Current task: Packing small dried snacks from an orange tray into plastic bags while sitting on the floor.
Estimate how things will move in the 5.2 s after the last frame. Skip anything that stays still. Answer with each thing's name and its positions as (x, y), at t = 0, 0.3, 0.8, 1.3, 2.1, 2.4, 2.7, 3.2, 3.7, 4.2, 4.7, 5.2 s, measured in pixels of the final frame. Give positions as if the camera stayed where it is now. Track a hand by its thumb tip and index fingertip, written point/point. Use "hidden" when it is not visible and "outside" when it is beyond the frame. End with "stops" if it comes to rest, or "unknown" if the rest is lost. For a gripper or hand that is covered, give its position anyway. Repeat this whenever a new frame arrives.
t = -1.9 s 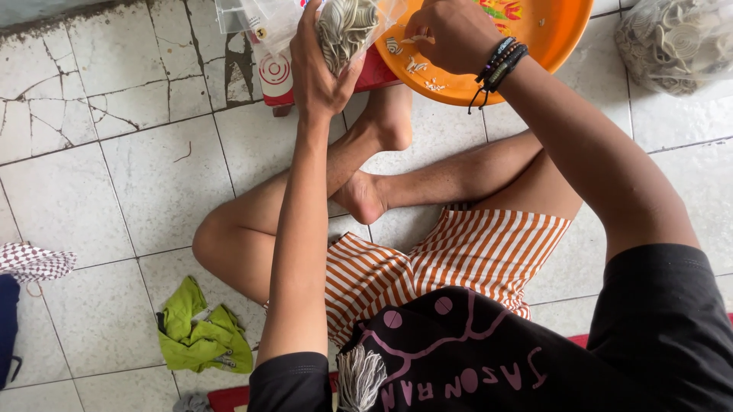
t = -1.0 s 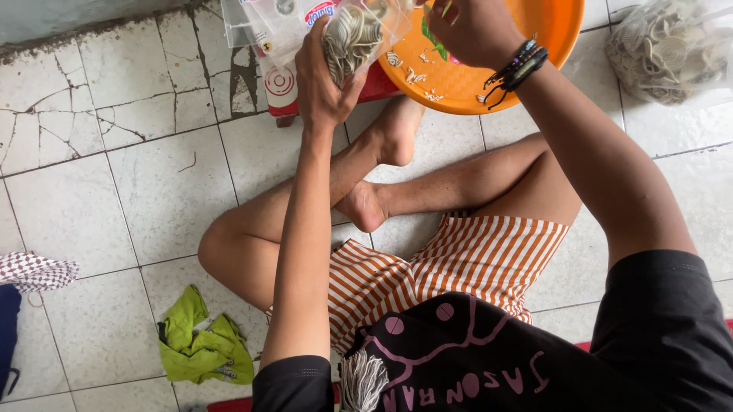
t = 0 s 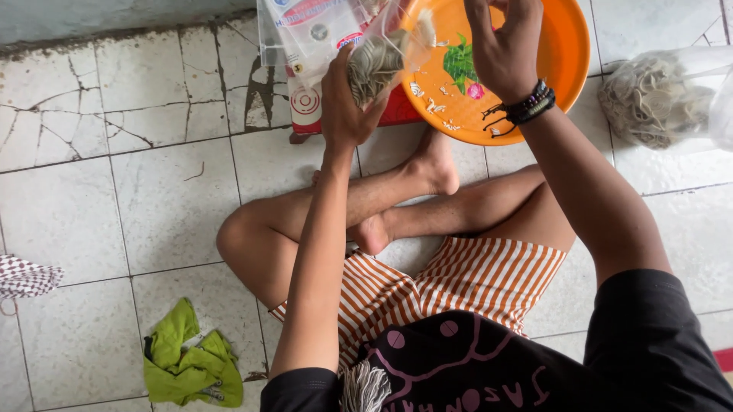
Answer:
clear plastic bag of dried snacks: (378, 63) (375, 63) (379, 63) (379, 64) (382, 63) (388, 66) (391, 73) (386, 67) (386, 68) (388, 68) (392, 67) (380, 49)
curled striped dried snack piece: hidden hidden (426, 30) (439, 50) hidden hidden hidden hidden hidden hidden hidden hidden
left hand: (389, 90)/(351, 44) (386, 90)/(350, 44) (389, 93)/(353, 46) (388, 93)/(354, 45) (396, 90)/(352, 40) (398, 91)/(356, 43) (406, 93)/(358, 43) (397, 190)/(396, 165) (407, 190)/(394, 156) (398, 164)/(388, 145) (406, 88)/(358, 37) (396, 86)/(357, 29)
right hand: outside (445, 42)/(449, 16) (431, 53)/(426, 27) (437, 54)/(442, 42) (448, 18)/(442, 7) (444, 53)/(454, 41) (454, 57)/(436, 44) (451, 44)/(446, 51) (449, 47)/(444, 44) (436, 50)/(444, 52) (444, 68)/(432, 34) (435, 73)/(438, 31)

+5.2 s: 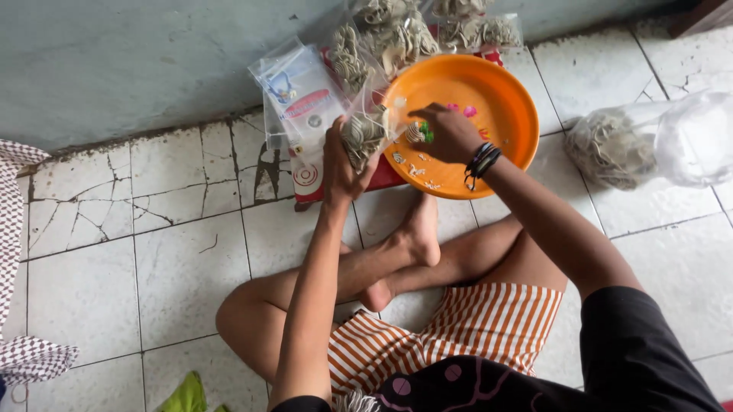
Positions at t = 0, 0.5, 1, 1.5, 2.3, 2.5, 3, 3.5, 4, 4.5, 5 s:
large striped dried snack piece: hidden hidden (409, 137) (409, 137) (403, 151) (405, 152) (419, 162) stops
striped dried snack piece: (415, 133) (437, 123) (432, 70) hidden hidden hidden hidden hidden hidden hidden hidden
right hand: (414, 145)/(413, 114) (432, 131)/(429, 123) (432, 82)/(427, 69) (419, 100)/(416, 85) (405, 157)/(395, 148) (405, 157)/(397, 147) (412, 154)/(406, 150) (429, 137)/(426, 135) (425, 142)/(423, 136) (434, 84)/(437, 76) (437, 98)/(435, 89)

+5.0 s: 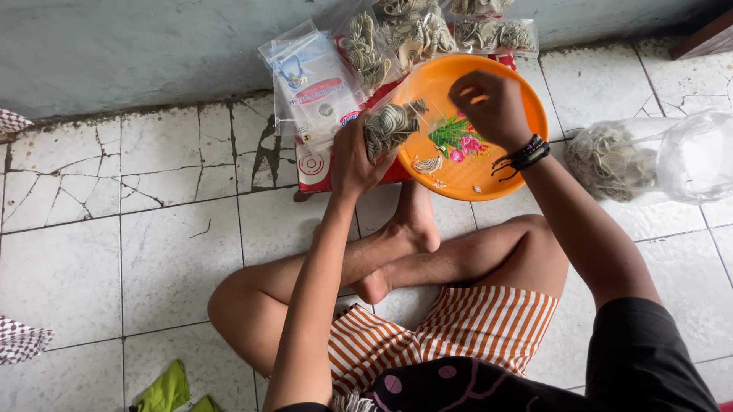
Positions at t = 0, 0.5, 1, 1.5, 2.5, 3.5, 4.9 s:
large striped dried snack piece: (427, 165) (435, 149) (463, 60) (445, 84) (408, 103) hidden hidden
right hand: (453, 103)/(452, 93) (434, 157)/(430, 145) (453, 73)/(465, 53) (437, 89)/(448, 74) (429, 80)/(418, 100) (438, 125)/(436, 118) (422, 156)/(419, 155)

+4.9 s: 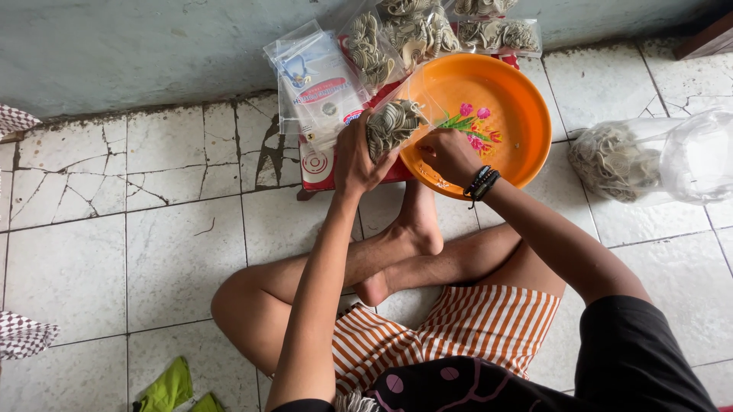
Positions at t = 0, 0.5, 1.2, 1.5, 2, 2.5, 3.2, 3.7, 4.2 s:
right hand: (425, 153)/(422, 152) (444, 141)/(442, 125) (444, 82)/(441, 70) (424, 90)/(416, 91) (450, 88)/(443, 77) (440, 156)/(427, 159) (426, 170)/(422, 160) (423, 168)/(420, 164) (424, 162)/(422, 156)

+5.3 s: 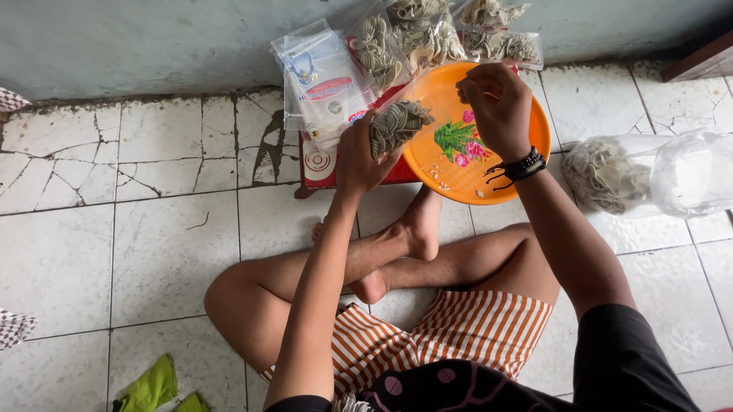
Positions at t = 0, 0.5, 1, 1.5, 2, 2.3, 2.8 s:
right hand: (464, 88)/(470, 79) (435, 178)/(433, 167) (429, 168)/(425, 164) (424, 170)/(421, 164) (444, 148)/(447, 136) (470, 80)/(484, 67) (465, 91)/(471, 76)

